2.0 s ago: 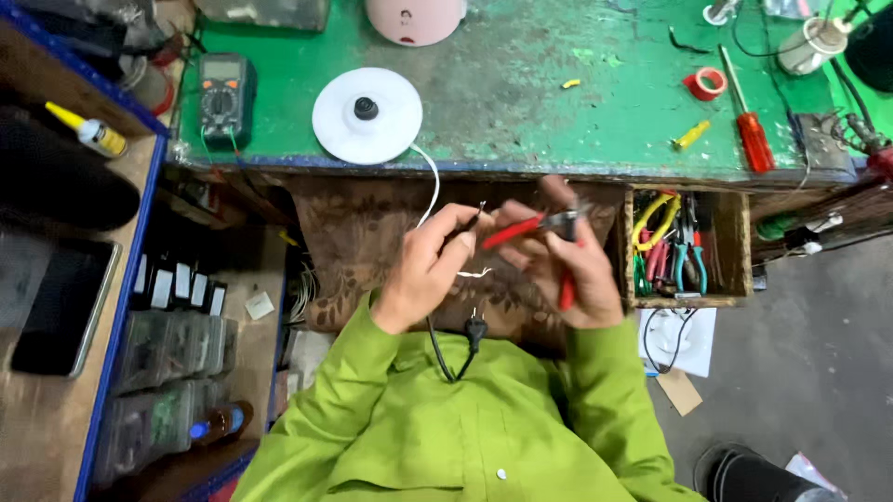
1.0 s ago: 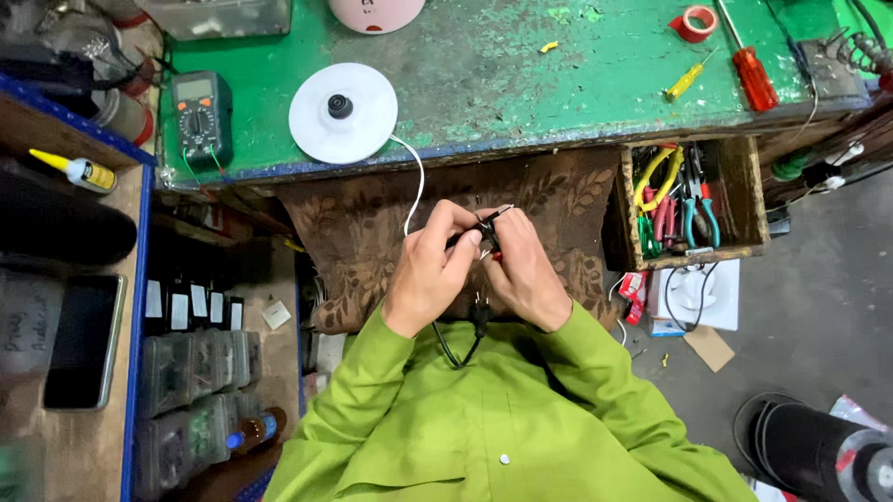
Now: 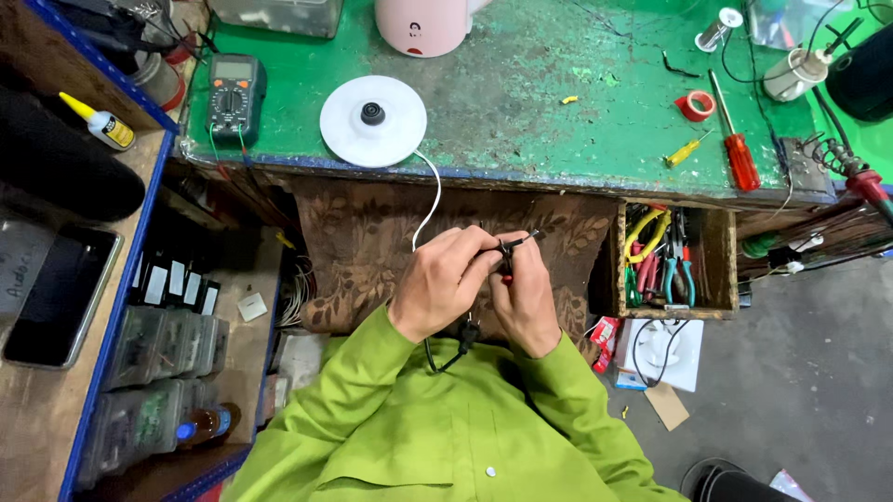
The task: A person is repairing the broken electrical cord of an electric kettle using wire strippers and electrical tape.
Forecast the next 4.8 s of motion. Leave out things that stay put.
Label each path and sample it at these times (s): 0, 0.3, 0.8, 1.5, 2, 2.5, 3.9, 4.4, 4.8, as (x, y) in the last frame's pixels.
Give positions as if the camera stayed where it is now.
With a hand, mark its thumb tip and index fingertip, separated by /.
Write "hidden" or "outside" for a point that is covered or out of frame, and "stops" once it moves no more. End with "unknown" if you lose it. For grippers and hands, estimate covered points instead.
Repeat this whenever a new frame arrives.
red-handled wire strippers: (507, 268) (503, 272) (523, 271) (553, 271) (552, 266) (530, 269) (515, 274) (539, 262) (513, 270)
black power cord with plug: (428, 354) (425, 351) (414, 368) (423, 367) (427, 369) (417, 352) stops
left hand: (495, 253)/(496, 252) (499, 261)/(489, 250) (502, 262)/(488, 266) (501, 259)/(502, 257) (506, 259)/(514, 254) (476, 237)/(482, 230) (503, 266)/(496, 258) (489, 243)/(485, 232) (480, 233)/(488, 231)
right hand: (504, 270)/(492, 246) (502, 277)/(488, 248) (499, 285)/(494, 238) (513, 263)/(518, 253) (511, 256)/(515, 252) (497, 256)/(496, 244) (499, 266)/(490, 242) (502, 251)/(503, 229) (488, 259)/(489, 233)

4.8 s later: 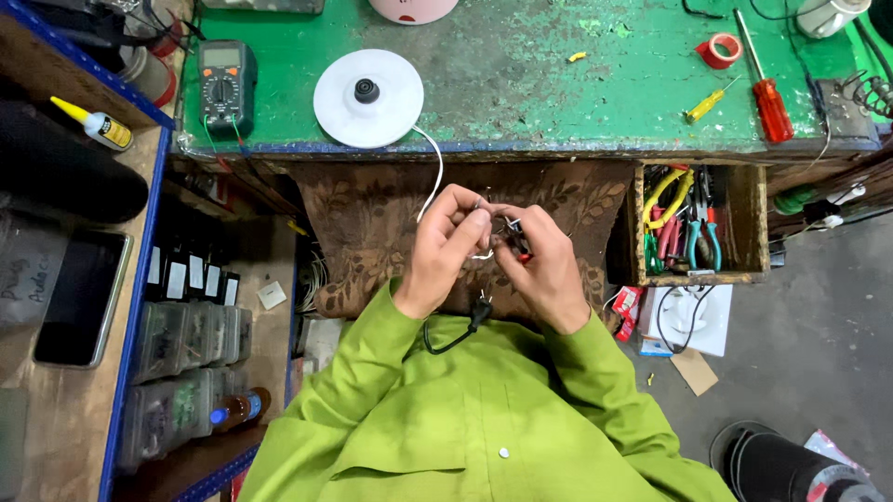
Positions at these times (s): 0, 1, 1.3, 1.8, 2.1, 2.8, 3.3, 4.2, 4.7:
red-handled wire strippers: (520, 248) (524, 247) (525, 248) (531, 248) (535, 243) (590, 121) hidden hidden (641, 38)
black power cord with plug: (427, 337) (434, 341) (433, 339) (440, 334) (440, 335) (435, 328) (424, 266) (423, 240) (519, 191)
left hand: (483, 213)/(492, 209) (508, 235)/(506, 222) (502, 236)/(494, 224) (507, 237)/(496, 225) (502, 233)/(491, 228) (491, 212)/(485, 199) (425, 172)/(404, 147) (304, 80)/(284, 70) (449, 161)/(432, 150)
right hand: (494, 239)/(493, 211) (506, 238)/(504, 223) (503, 238)/(499, 228) (508, 243)/(499, 215) (509, 233)/(501, 206) (570, 128)/(583, 96) (522, 240)/(502, 215) (462, 324)/(443, 312) (519, 234)/(518, 221)

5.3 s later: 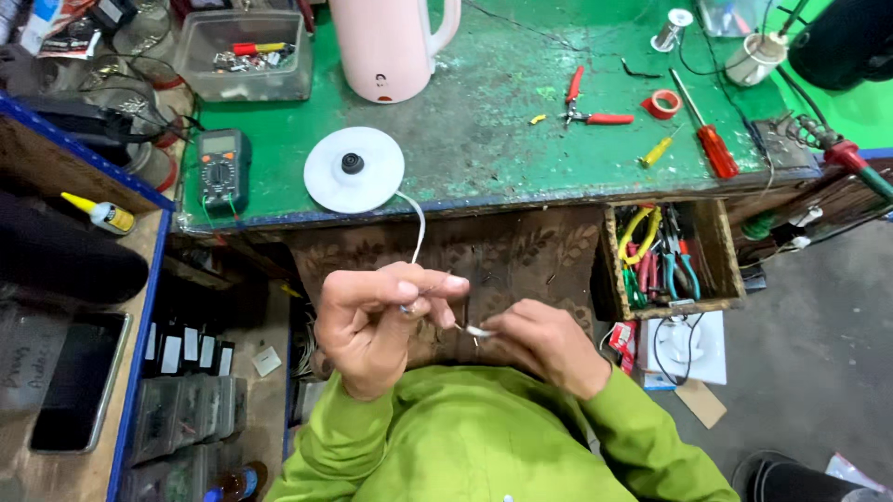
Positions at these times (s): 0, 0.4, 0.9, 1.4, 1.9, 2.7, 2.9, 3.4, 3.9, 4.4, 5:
red-handled wire strippers: (585, 107) (585, 107) (585, 107) (585, 107) (585, 107) (585, 107) (585, 107) (585, 107) (585, 107) (579, 112) (574, 201)
black power cord with plug: (467, 307) (430, 379) (427, 384) (422, 392) (426, 394) (450, 310) (447, 309) (426, 385) (388, 360) (403, 375) (431, 358)
white kettle base cord: (416, 254) (414, 274) (418, 264) (416, 265) (419, 269) (413, 286) (415, 285) (416, 263) (381, 262) (404, 226) (404, 230)
left hand: (416, 298)/(408, 294) (501, 274)/(494, 267) (487, 293)/(491, 286) (477, 281)/(477, 278) (470, 280)/(480, 281) (477, 293)/(487, 297) (467, 289)/(478, 293) (463, 280)/(476, 281) (347, 249)/(365, 240) (410, 252)/(408, 243) (408, 250)/(437, 246)
right hand: (495, 341)/(490, 330) (490, 353)/(496, 336) (498, 288)/(510, 281) (493, 292)/(489, 283) (492, 294)/(497, 290) (498, 300)/(504, 299) (495, 309)/(502, 310) (504, 294)/(513, 291) (530, 272)/(527, 261) (617, 141)/(603, 102) (588, 204)/(598, 195)

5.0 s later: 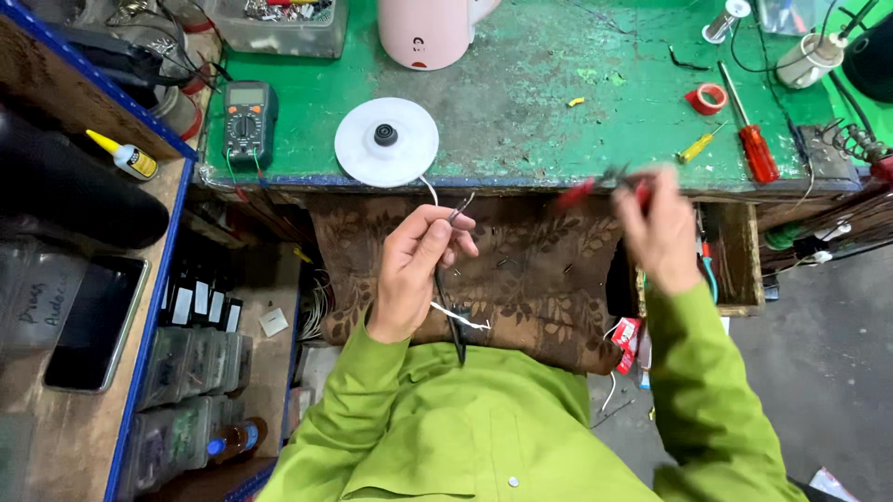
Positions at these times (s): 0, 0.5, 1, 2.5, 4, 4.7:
red-handled wire strippers: (611, 187) (571, 288) (559, 278) (563, 267) (549, 267) (598, 278)
black power cord with plug: (453, 332) (462, 351) (458, 358) (462, 359) (470, 350) (481, 358)
white kettle base cord: (435, 199) (437, 200) (411, 252) stops
left hand: (440, 220)/(469, 219) (463, 231)/(480, 223) (478, 234)/(489, 229) (500, 258)/(512, 250) (480, 238)/(492, 224) (518, 271)/(523, 261)
right hand: (622, 192)/(633, 183) (556, 289)/(564, 270) (539, 278)/(538, 247) (531, 262)/(528, 249) (523, 279)/(512, 230) (534, 264)/(536, 257)

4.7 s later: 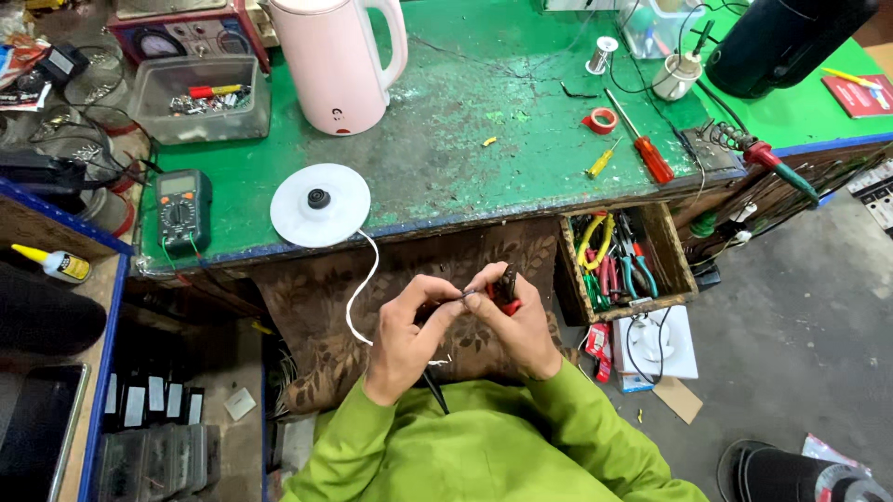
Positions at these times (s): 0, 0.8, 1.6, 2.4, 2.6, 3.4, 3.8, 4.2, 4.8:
red-handled wire strippers: (508, 297) (482, 302) (472, 305) (475, 312) (477, 314) (466, 310) stops
black power cord with plug: (437, 395) (433, 397) (433, 399) (431, 402) (432, 403) (449, 381) (453, 386) stops
left hand: (456, 304)/(458, 294) (435, 289)/(441, 280) (449, 297)/(452, 286) (462, 302)/(452, 299) (463, 303)/(452, 302) (422, 284)/(431, 277) (438, 289)/(441, 281) (448, 295)/(451, 287) (449, 296)/(451, 289)
right hand: (471, 294)/(473, 287) (462, 292)/(454, 276) (465, 305)/(447, 276) (460, 306)/(455, 298) (461, 304)/(446, 291) (451, 299)/(439, 281) (461, 301)/(447, 278) stops

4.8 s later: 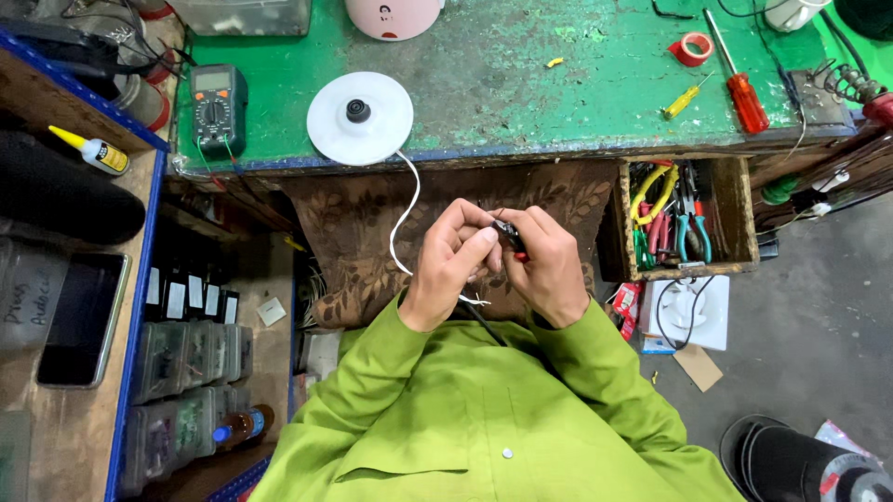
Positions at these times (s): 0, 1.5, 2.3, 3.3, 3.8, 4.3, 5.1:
red-handled wire strippers: (516, 245) (575, 86) stops
black power cord with plug: (486, 328) (479, 313) (497, 324) (480, 312) (464, 327) (464, 330) (480, 332)
white kettle base cord: (395, 230) (395, 230) (421, 215) (424, 215) (428, 207) (428, 208) (424, 235)
left hand: (492, 231)/(495, 224) (459, 210)/(467, 202) (500, 241)/(502, 234) (483, 236)/(496, 198) (467, 218)/(495, 202) (475, 221)/(490, 206) (509, 248)/(511, 237)
right hand: (509, 244)/(491, 213) (495, 219)/(479, 204) (504, 276)/(507, 264) (530, 239)/(534, 232) (504, 275)/(507, 264) (507, 262)/(512, 253) (521, 243)/(521, 235)

